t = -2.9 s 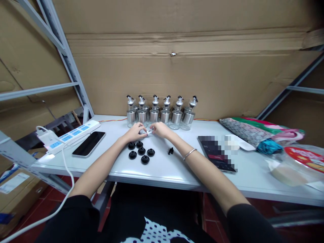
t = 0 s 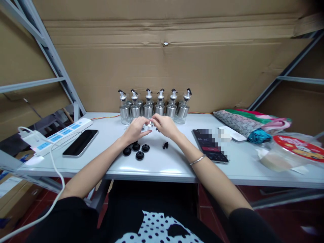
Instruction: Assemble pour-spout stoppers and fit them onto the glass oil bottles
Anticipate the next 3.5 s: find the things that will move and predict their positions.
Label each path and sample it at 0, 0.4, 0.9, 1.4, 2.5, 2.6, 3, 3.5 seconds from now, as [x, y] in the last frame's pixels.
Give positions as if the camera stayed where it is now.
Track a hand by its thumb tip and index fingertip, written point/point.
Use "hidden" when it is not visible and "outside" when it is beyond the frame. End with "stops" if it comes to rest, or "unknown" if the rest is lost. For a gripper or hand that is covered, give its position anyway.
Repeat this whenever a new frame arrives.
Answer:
small black spout cap: [166, 144] [166, 144] [166, 144] [166, 143] [155, 126] [155, 126] [154, 125] hidden
left hand: [151, 130]/[149, 125] [153, 132]/[149, 127] [154, 135]/[148, 130] [154, 137]/[148, 131] [148, 133]/[146, 133] stops
right hand: [151, 120]/[151, 122] [151, 119]/[151, 122] [155, 119]/[157, 124] [167, 144]/[168, 142] [154, 126]/[155, 125] [154, 125]/[155, 125] [153, 126]/[154, 125] [151, 127]/[154, 123]

